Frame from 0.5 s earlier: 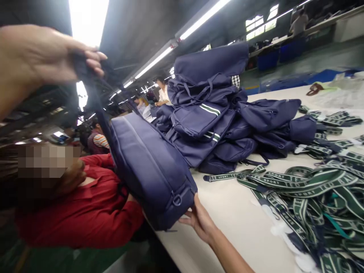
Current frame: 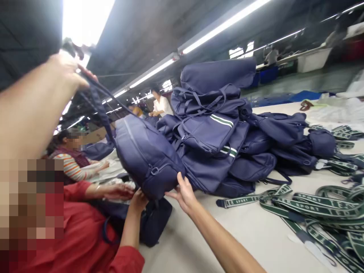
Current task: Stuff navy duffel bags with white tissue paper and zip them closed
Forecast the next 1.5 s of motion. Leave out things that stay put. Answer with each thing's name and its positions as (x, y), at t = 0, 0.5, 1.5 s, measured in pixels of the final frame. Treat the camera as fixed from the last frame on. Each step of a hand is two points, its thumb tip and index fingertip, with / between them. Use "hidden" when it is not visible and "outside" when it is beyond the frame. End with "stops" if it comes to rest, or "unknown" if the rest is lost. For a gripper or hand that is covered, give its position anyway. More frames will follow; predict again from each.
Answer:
stuffed navy duffel bag: (148, 155) (135, 148) (141, 160)
left hand: (148, 198)/(154, 196) (138, 199)/(139, 205) (176, 148)/(174, 144)
right hand: (178, 173)/(176, 173) (145, 161)/(159, 159) outside/(212, 270)

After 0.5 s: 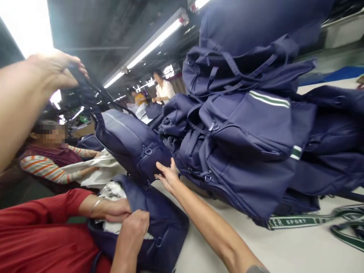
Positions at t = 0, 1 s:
stuffed navy duffel bag: (134, 146) (146, 168)
left hand: (145, 216)/(147, 224) (206, 144)/(202, 138)
right hand: (153, 160)/(170, 155) outside

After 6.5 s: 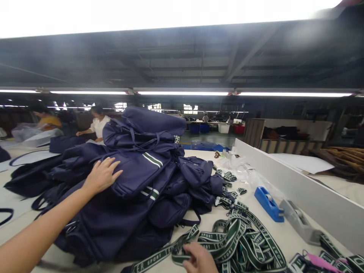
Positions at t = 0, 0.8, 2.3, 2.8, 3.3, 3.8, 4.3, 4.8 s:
empty navy duffel bag with stripes: (139, 140) (125, 142) (124, 245) outside hidden hidden hidden hidden
left hand: (121, 172)/(119, 163) (122, 187)/(121, 178) unknown

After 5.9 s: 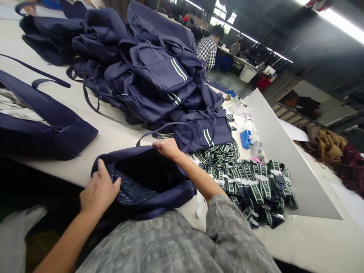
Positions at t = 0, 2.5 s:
left hand: (121, 173)/(100, 159) (105, 162)/(105, 157)
right hand: (153, 147)/(155, 148) (112, 158)/(117, 174)

